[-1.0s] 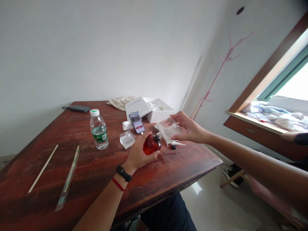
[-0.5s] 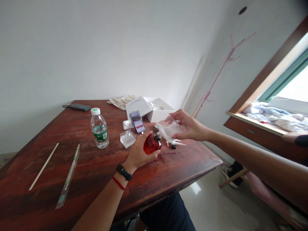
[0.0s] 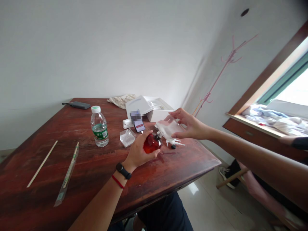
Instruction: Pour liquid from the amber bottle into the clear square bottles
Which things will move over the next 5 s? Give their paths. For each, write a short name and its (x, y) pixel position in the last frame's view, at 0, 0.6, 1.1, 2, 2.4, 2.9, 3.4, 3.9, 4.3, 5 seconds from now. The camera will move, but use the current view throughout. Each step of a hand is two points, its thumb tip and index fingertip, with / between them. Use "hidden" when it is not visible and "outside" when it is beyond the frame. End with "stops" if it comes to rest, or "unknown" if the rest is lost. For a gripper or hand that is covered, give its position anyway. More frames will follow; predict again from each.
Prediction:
clear square glass bottle: (168, 128) (168, 129) (167, 129) (167, 129) (167, 129) (167, 128) (167, 129) (168, 129) (168, 129) (158, 125)
right hand: (171, 138)/(168, 118) (171, 138)/(167, 118) (171, 137)/(167, 118) (171, 137)/(166, 117) (170, 137)/(166, 118) (170, 137)/(165, 117) (170, 136)/(166, 118) (170, 136)/(168, 118) (170, 136)/(169, 119) (157, 130)/(159, 120)

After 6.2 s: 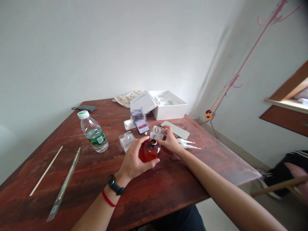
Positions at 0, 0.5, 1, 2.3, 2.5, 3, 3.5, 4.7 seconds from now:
amber glass bottle: (150, 151) (149, 149) (149, 148) (146, 147) (147, 148) (152, 154) (149, 156) (148, 160)
clear square glass bottle: (158, 133) (153, 134) (145, 138) stops
left hand: (158, 159)/(150, 138) (157, 158)/(148, 137) (157, 158)/(147, 135) (152, 153)/(146, 135) (154, 155)/(146, 136) (161, 169)/(155, 144) (156, 174)/(155, 143) (132, 143)/(122, 131)
right hand: (154, 140)/(162, 128) (156, 138)/(163, 124) (172, 125)/(171, 136) (161, 131)/(165, 136) (160, 132)/(165, 136) (160, 132)/(164, 136) (160, 132)/(164, 137) (156, 138)/(160, 146)

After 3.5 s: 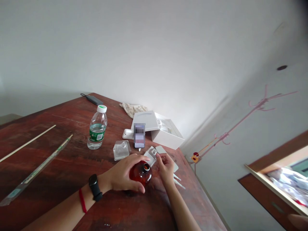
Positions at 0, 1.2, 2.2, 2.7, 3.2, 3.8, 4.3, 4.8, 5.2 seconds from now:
clear square glass bottle: (122, 150) (124, 149) (135, 154) (136, 154) (138, 154) (146, 152) (149, 152) stops
left hand: (147, 195)/(151, 163) (125, 153)/(121, 136) (139, 159)/(135, 142) (140, 159)/(136, 145) (142, 160)/(138, 145) (137, 147)/(142, 150) (134, 150)/(145, 152) (135, 153)/(145, 153) (135, 155)/(145, 152)
right hand: (156, 154)/(157, 160) (151, 159)/(150, 168) (143, 167)/(144, 163) (139, 169)/(143, 151) (138, 169)/(141, 149) (147, 160)/(150, 147) (149, 159)/(152, 145) stops

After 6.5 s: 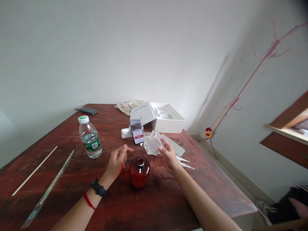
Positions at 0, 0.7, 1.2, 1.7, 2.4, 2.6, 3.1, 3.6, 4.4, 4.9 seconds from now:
left hand: (127, 145)/(133, 153) (127, 145)/(135, 153) (123, 146)/(144, 149) (127, 149)/(146, 148) (130, 151)/(146, 147) (131, 151)/(147, 147) (131, 153)/(147, 147) stops
right hand: (157, 147)/(155, 137) (166, 143)/(157, 139) (160, 144)/(154, 141) (160, 143)/(155, 140) (159, 145)/(154, 140) (158, 146)/(155, 140) stops

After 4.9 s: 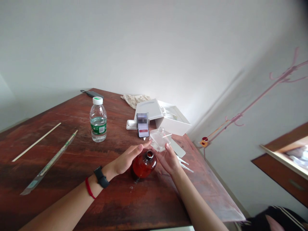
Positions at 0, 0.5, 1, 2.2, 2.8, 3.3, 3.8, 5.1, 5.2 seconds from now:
amber glass bottle: (144, 164) (144, 164) (144, 164) (144, 164) (144, 164) (143, 163) (144, 155) (142, 147) (142, 147)
left hand: (144, 145)/(154, 143) (145, 146)/(156, 147) (148, 149)/(154, 155) (145, 148)/(151, 154) (146, 167)/(153, 153) (146, 185)/(153, 151) (150, 172)/(153, 148) (149, 157)/(146, 139) (149, 157)/(147, 139)

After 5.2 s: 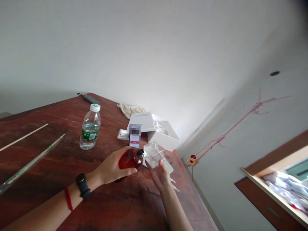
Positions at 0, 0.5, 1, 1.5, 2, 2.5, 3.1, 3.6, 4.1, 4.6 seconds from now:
right hand: (159, 160)/(151, 147) (158, 160)/(152, 147) (158, 159)/(154, 147) (158, 160)/(153, 148) (156, 163)/(157, 147) (156, 165)/(160, 145) (156, 165)/(161, 146) stops

